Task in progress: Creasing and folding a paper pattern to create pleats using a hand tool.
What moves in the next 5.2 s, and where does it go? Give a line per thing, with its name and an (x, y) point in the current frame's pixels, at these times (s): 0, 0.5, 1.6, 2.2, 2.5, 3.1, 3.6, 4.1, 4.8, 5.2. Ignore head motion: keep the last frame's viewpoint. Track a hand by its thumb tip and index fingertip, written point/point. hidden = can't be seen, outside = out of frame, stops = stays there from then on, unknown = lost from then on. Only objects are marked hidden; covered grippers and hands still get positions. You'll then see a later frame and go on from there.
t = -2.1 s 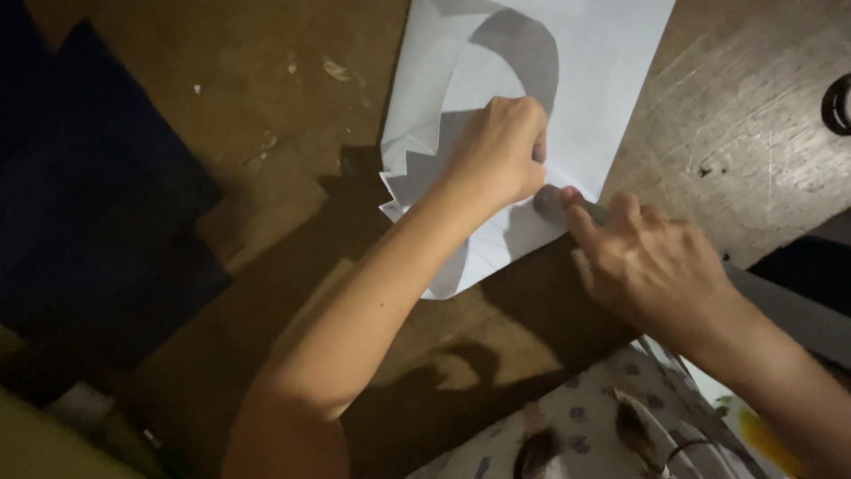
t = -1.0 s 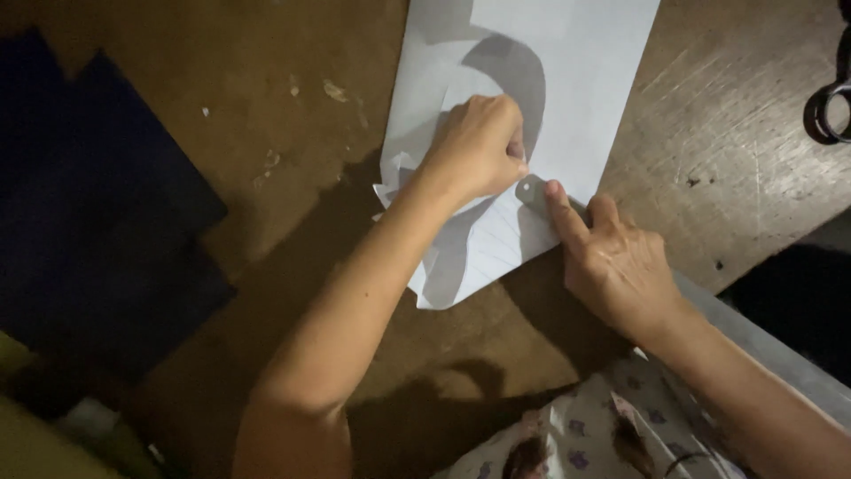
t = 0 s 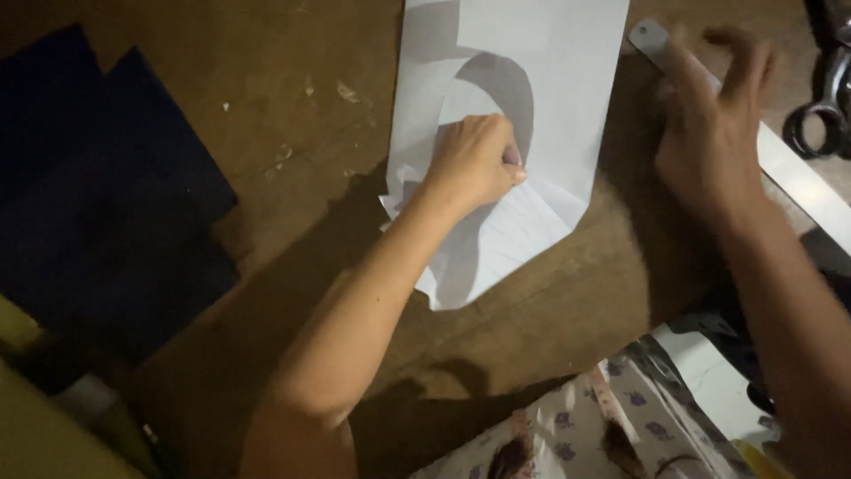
steel ruler: (769, 152) (742, 124) stops
left hand: (519, 177)/(513, 177) (519, 184)/(510, 175) (516, 208)/(508, 200) (517, 207)/(510, 201) (513, 203)/(506, 202) (506, 206)/(506, 205) (504, 204)/(497, 193) (496, 214)/(514, 194) (529, 251)/(526, 215) (522, 277)/(529, 212)
right hand: (682, 108)/(657, 65) (591, 235)/(549, 220) (589, 280)/(550, 223) (595, 273)/(545, 230) (588, 279)/(542, 233) (585, 281)/(541, 235) (594, 280)/(542, 235) (588, 263)/(543, 236) (606, 251)/(553, 229) (564, 285)/(547, 244)

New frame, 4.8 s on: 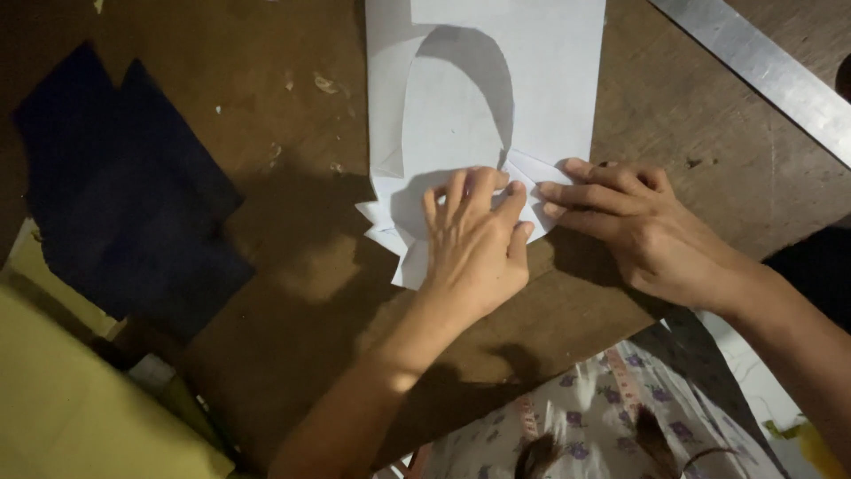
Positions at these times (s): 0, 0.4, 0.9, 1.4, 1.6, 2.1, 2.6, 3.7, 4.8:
white paper pattern: (479, 117) (485, 114) (486, 110) (488, 113) (483, 103) (481, 101) (485, 104) (497, 108) (492, 96)
steel ruler: (771, 72) (771, 72) (771, 72) (825, 82) (823, 79) (767, 171) (744, 281) (704, 309) (839, 123)
left hand: (524, 232)/(519, 193) (522, 258)/(525, 188) (538, 248)/(529, 199) (516, 244)/(518, 219) (498, 231)/(509, 228) (493, 181)/(486, 204) (517, 166)/(522, 166) (507, 158)/(523, 168) (491, 150)/(516, 160)
right hand: (608, 229)/(544, 210) (562, 267)/(539, 226) (592, 240)/(544, 226) (762, 49)/outside (746, 39)/outside (651, 175)/(657, 105) (553, 254)/(548, 182) (602, 250)/(553, 191) (727, 60)/outside

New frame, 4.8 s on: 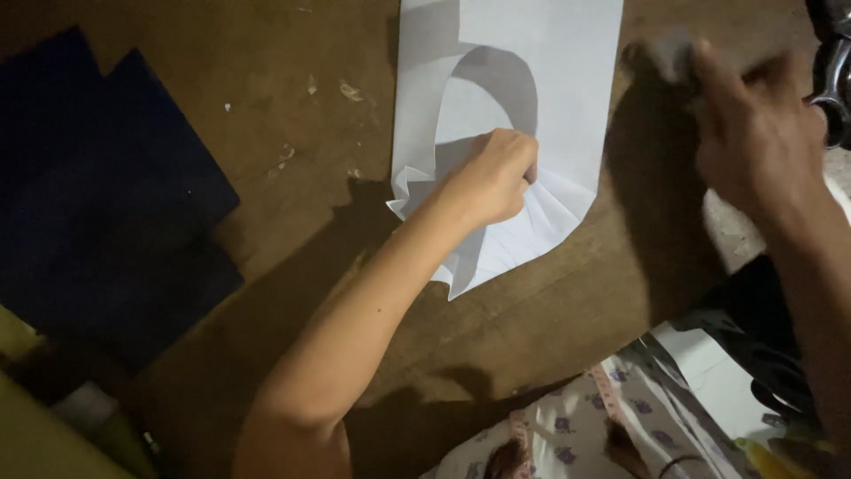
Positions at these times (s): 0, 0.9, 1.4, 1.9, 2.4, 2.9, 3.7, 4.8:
white paper pattern: (500, 128) (491, 156) (488, 142) (484, 143) (485, 144) (487, 146) (487, 140) (498, 137)
steel ruler: (791, 166) (726, 101) stops
left hand: (496, 177)/(519, 187) (522, 248)/(526, 225) (492, 211)/(508, 211) (516, 220)/(510, 207) (509, 209)/(506, 213) (489, 214)/(502, 208) (530, 219)/(546, 212) (524, 232)/(522, 245)
right hand: (699, 113)/(696, 50) (587, 243)/(555, 230) (587, 254)/(552, 224) (583, 272)/(543, 242) (584, 271)/(544, 241) (584, 273)/(546, 244) (578, 259)/(551, 252) (568, 247)/(549, 230)

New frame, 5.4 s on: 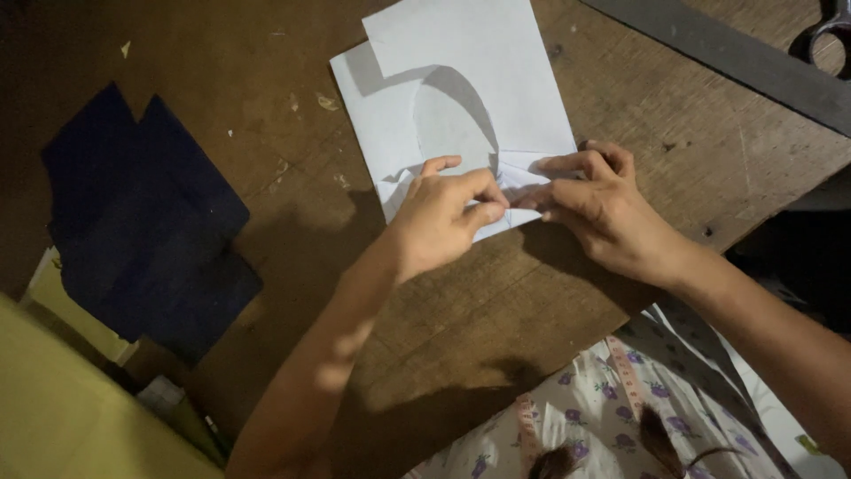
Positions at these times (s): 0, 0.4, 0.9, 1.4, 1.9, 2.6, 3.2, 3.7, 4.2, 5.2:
left hand: (502, 212)/(502, 217) (509, 229)/(501, 226) (509, 220)/(483, 193) (509, 221)/(484, 201) (502, 213)/(483, 197) (505, 218)/(481, 209) (509, 211)/(484, 206) (521, 216)/(488, 203) (520, 221)/(491, 204) (481, 229)/(492, 176)
right hand: (543, 228)/(521, 207) (552, 252)/(518, 221) (551, 259)/(522, 226) (556, 233)/(528, 212) (559, 233)/(523, 210) (563, 251)/(536, 226) (620, 214)/(569, 203) (562, 253)/(532, 224) (543, 280)/(525, 230) (530, 242)/(525, 224)

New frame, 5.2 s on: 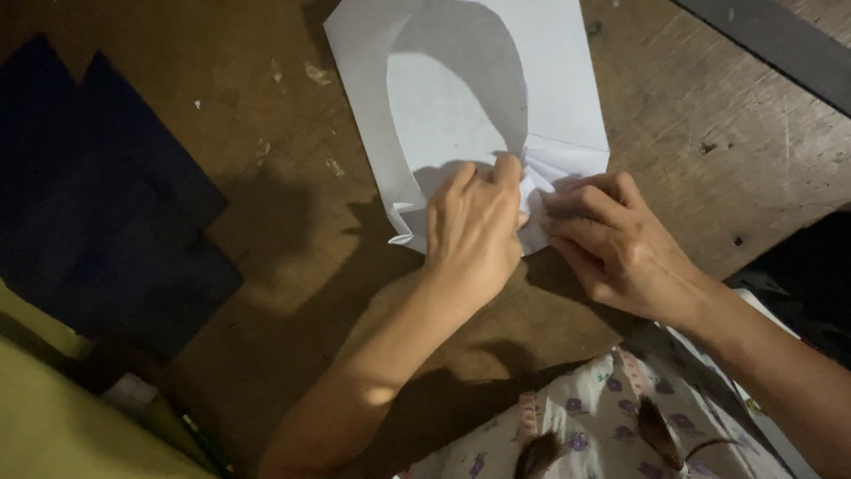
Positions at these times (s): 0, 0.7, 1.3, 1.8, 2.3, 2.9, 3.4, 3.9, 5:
steel ruler: (785, 40) (785, 40) (785, 40) (842, 37) (763, 315) (761, 354) (756, 333) outside (785, 39)
left hand: (491, 223)/(506, 165) (535, 196)/(539, 196) (530, 230)/(529, 217) (532, 231)/(522, 215) (522, 225)/(526, 213) (520, 230)/(525, 213) (525, 227)/(524, 212) (546, 237)/(546, 199) (537, 196)/(530, 185)
right hand: (549, 242)/(544, 223) (559, 218)/(555, 227) (638, 226)/(587, 173) outside (610, 262)/(572, 213) (619, 281)/(572, 242) (609, 264)/(577, 215) (704, 30)/outside (595, 253)/(575, 201)

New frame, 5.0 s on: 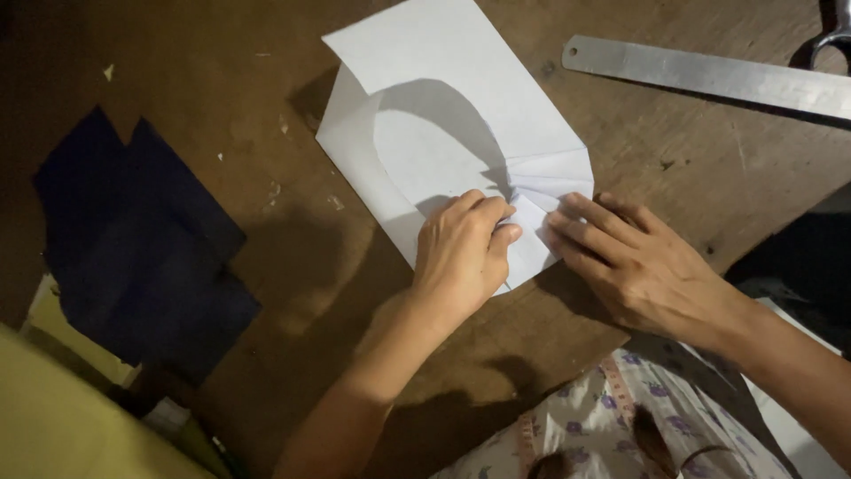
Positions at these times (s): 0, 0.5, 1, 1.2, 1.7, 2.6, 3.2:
steel ruler: (731, 80) (731, 80) (731, 80) (731, 80) (731, 80) (739, 252) (743, 364)
left hand: (513, 231)/(506, 221) (513, 230)/(502, 215) (517, 232)/(507, 210) (513, 227)/(509, 213) (515, 225)/(508, 208) (503, 217)/(513, 209) (505, 216)/(519, 204)
right hand: (571, 282)/(544, 235) (592, 275)/(537, 243) (579, 273)/(539, 239) (610, 280)/(539, 245) (622, 273)/(550, 253) unknown

